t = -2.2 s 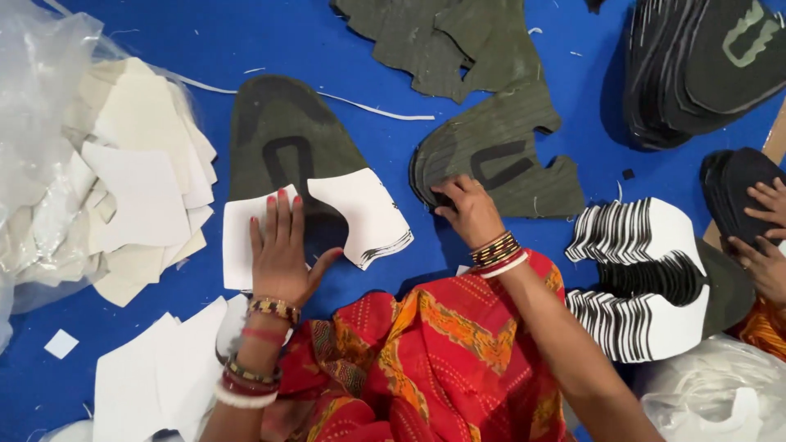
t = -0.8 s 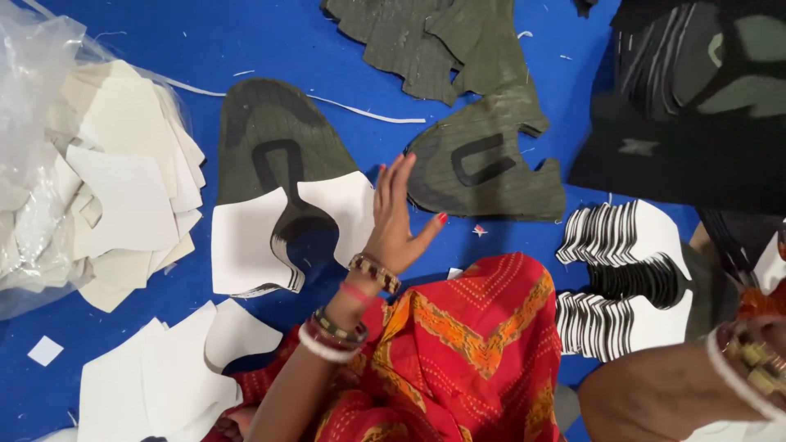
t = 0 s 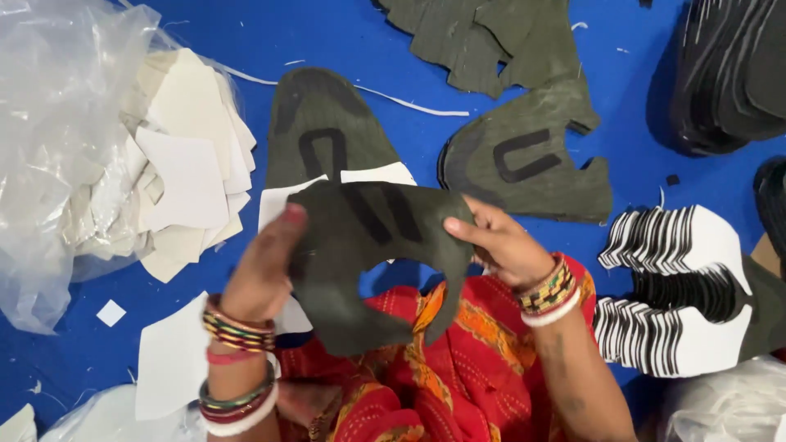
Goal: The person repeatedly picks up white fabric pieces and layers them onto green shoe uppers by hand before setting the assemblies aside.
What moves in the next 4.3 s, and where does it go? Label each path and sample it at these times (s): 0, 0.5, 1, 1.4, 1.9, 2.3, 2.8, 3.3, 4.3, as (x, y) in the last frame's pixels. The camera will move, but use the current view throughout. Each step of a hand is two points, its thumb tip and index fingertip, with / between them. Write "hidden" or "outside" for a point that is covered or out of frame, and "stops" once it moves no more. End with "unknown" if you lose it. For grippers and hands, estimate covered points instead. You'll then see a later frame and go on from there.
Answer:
green shoe upper: (375, 252) (329, 157) stops
white fabric piece: (184, 180) (184, 180) (184, 180) (187, 170) (353, 226) (405, 207) (392, 213) (389, 210) (398, 206)
left hand: (307, 221)/(326, 207) (286, 189)/(263, 145) (280, 193)/(272, 182) (225, 204)/(149, 173) (338, 243)/(330, 239) (386, 266)/(367, 230) (382, 263)/(365, 233) (379, 261)/(373, 247) (378, 265)/(373, 248)
right hand: (452, 223)/(433, 208) (380, 168)/(388, 126) (396, 157)/(393, 155) (443, 181)/(428, 177) (399, 256)/(393, 230) (436, 212)/(433, 205) (422, 212)/(422, 205) (419, 212)/(422, 200) (356, 223)/(351, 178)

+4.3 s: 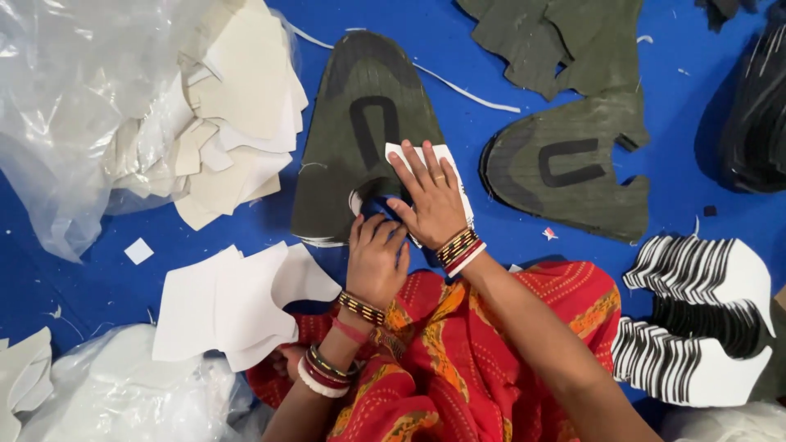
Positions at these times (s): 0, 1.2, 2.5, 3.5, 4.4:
green shoe upper: (570, 165) (570, 165) (570, 165) (570, 165) outside
white fabric piece: (252, 304) (304, 211) (339, 190) (365, 196) (365, 196)
left hand: (405, 244)/(403, 226) (280, 231)/(271, 208) (302, 205)/(295, 195) (397, 197)/(386, 149) (630, 320)/(634, 192)
right hand: (389, 198)/(392, 152) (361, 248)/(358, 216) (358, 227)/(361, 213) (506, 194)/(513, 190) outside

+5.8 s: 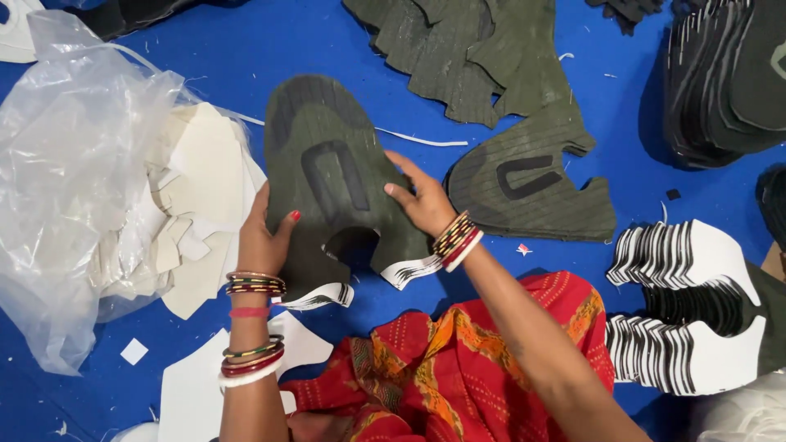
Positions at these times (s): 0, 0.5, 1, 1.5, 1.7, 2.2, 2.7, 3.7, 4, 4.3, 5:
green shoe upper: (334, 184) (344, 199) stops
white fabric piece: (211, 166) (211, 166) (211, 166) (228, 160) (277, 205) (320, 254) (314, 262) stops
white fabric piece: hidden hidden hidden hidden hidden (201, 196) (201, 196) (201, 196) (201, 196) (201, 196) (225, 204)
left hand: (296, 215)/(270, 180) (308, 226)/(279, 204) (248, 229)/(235, 213) (205, 205)/(196, 197) (250, 261)/(245, 259) (295, 288)/(290, 279) (295, 293)/(288, 286) (354, 244)/(338, 209) (375, 242)/(348, 198) (293, 262)/(258, 233) (292, 242)/(185, 214)
right hand: (387, 187)/(389, 150) (403, 195)/(404, 189) (438, 203)/(427, 191) (460, 210)/(455, 196) (398, 253)/(390, 234) (356, 284)/(356, 276) (355, 286)/(357, 277) (353, 288)/(353, 279) (391, 233)/(392, 221) (421, 252)/(418, 239) (411, 272)/(404, 254)

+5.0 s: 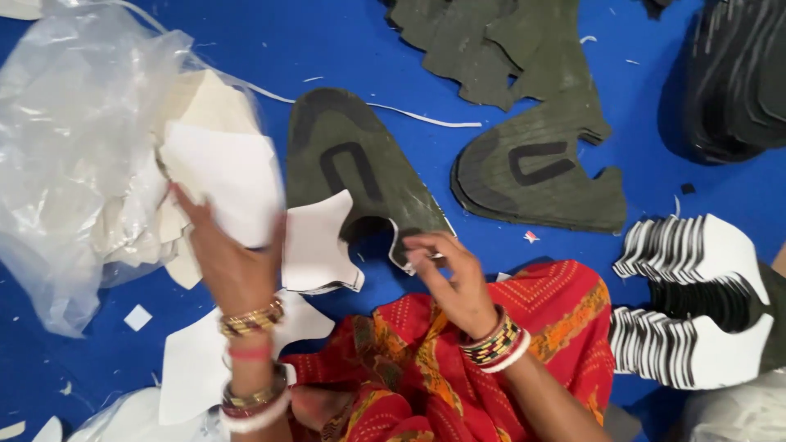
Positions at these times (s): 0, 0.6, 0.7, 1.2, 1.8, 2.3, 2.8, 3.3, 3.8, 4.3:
green shoe upper: (540, 163) (540, 163) (540, 163) (540, 163) (540, 163) (540, 163) (540, 163) (546, 175) (541, 162) outside
white fabric piece: (231, 178) (413, 219) (410, 223) (408, 230) (413, 221) (438, 226) stops
left hand: (294, 223)/(186, 190) (408, 274)/(376, 235) (405, 271)/(378, 235) (404, 271)/(388, 246) (408, 274)/(394, 257) (387, 235)/(357, 192) (411, 229)/(399, 189) (473, 248)/(473, 226) (472, 236)/(490, 201) (569, 282)/(528, 171)
right hand: (416, 257)/(410, 239) (449, 221)/(448, 209) (445, 223)/(444, 212) (439, 224)/(439, 216) (439, 226)/(442, 201) (388, 255)/(399, 201) (487, 211)/(493, 205) (485, 210)/(489, 201) (597, 158)/(592, 162) outside

